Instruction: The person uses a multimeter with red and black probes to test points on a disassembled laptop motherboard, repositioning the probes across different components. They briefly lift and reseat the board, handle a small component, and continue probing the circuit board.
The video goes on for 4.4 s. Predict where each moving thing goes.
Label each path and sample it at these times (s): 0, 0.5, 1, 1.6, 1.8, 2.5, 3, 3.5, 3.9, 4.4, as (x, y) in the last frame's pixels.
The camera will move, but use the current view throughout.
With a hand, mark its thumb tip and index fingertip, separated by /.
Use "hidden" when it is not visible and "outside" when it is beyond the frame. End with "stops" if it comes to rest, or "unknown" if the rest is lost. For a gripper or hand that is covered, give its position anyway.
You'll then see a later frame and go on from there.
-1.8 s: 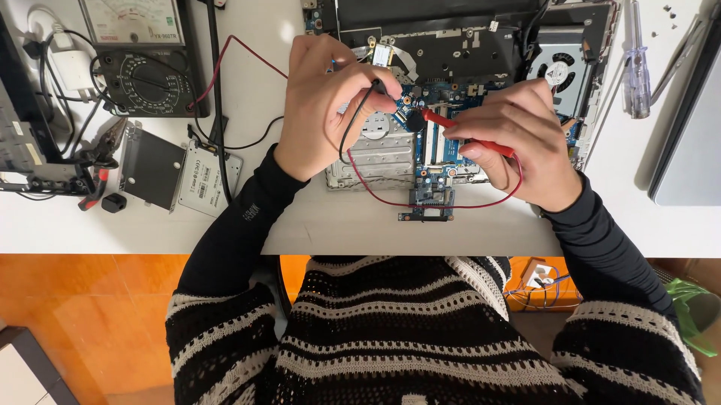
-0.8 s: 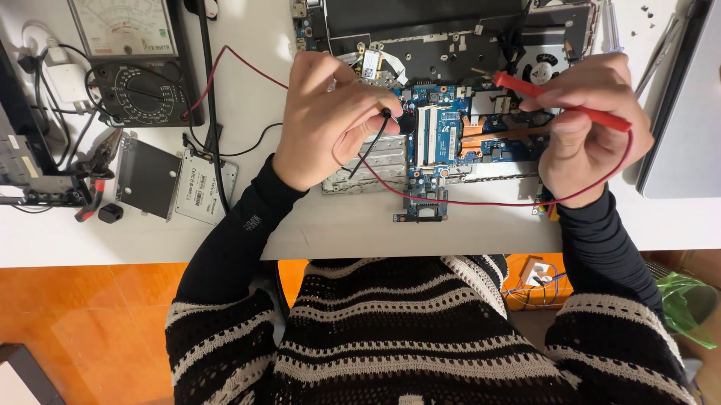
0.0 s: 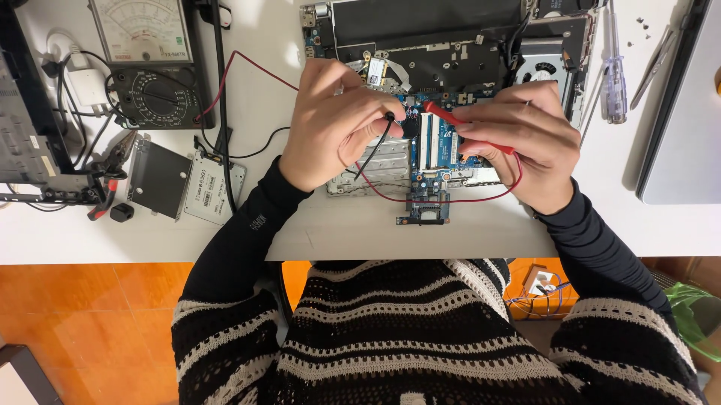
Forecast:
red multimeter probe: (465, 127) (447, 139) (445, 140) (445, 140) (446, 143) (450, 139) (520, 97) (448, 44) stops
left hand: (390, 116)/(393, 110) (390, 118)/(394, 110) (396, 124)/(394, 112) (398, 128)/(398, 111) (401, 129)/(398, 113) (399, 127)/(398, 115) (390, 113)/(396, 110) (395, 124)/(390, 104) stops
right hand: (457, 154)/(463, 127) (444, 166)/(445, 142) (439, 164)/(442, 143) (443, 165)/(440, 143) (444, 166)/(443, 145) (446, 162)/(446, 146) (527, 101)/(514, 94) (457, 17)/(448, 39) (450, 21)/(443, 43) (450, 20)/(441, 43)

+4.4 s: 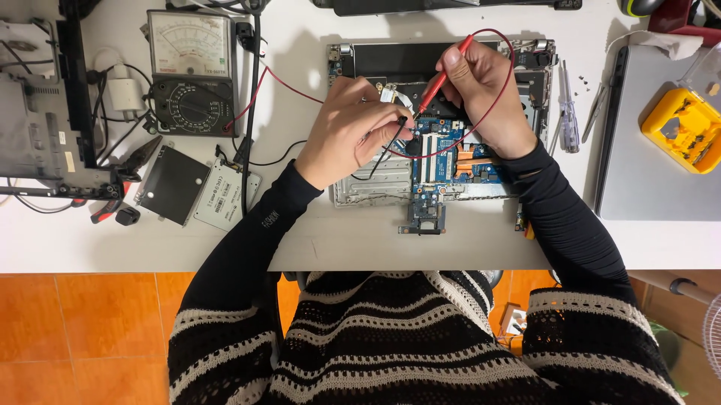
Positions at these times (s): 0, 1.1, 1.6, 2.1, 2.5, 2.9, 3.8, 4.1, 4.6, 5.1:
red multimeter probe: (444, 74) (445, 75) (441, 76) (445, 77) (441, 77) (442, 75) (619, 105) (581, 120) (499, 153) (501, 156)
black multimeter probe: (402, 120) (403, 120) (398, 120) (402, 120) (398, 121) (395, 118) (369, 86) (367, 100) (374, 114) (379, 118)
left hand: (406, 130)/(405, 120) (405, 124)/(406, 121) (400, 125)/(404, 118) (404, 128)/(407, 118) (401, 130)/(404, 119) (396, 122)/(404, 117) (374, 89)/(368, 82) (372, 94)/(373, 93) (384, 121)/(378, 115) (375, 116)/(356, 125)
right hand: (449, 54)/(439, 74) (451, 55)/(438, 74) (445, 55)/(435, 76) (448, 54)/(438, 76) (444, 53)/(435, 75) (448, 53)/(436, 72) (672, 110)/(632, 110) (627, 122)/(597, 116) (513, 171)/(499, 156) (509, 174)/(497, 157)

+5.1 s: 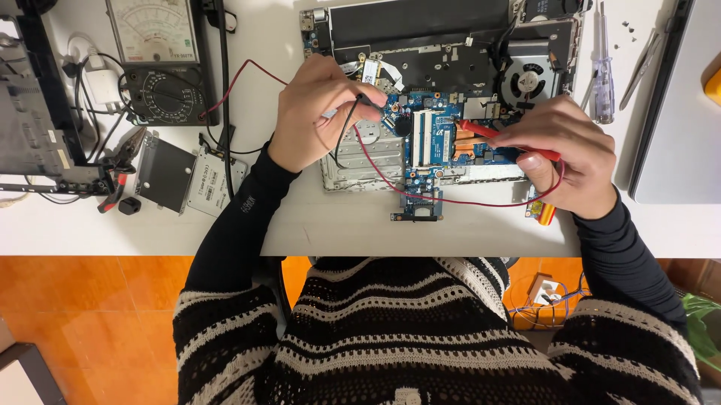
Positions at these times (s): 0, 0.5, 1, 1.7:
red multimeter probe: (507, 139) (431, 126) (433, 123) (427, 128)
left hand: (364, 99)/(341, 112) (373, 101)/(385, 100) (367, 100)/(385, 99) (373, 111)/(381, 100)
right hand: (514, 162)/(504, 140) (430, 151)/(427, 128) (433, 149)/(427, 125) (435, 157)/(425, 132)

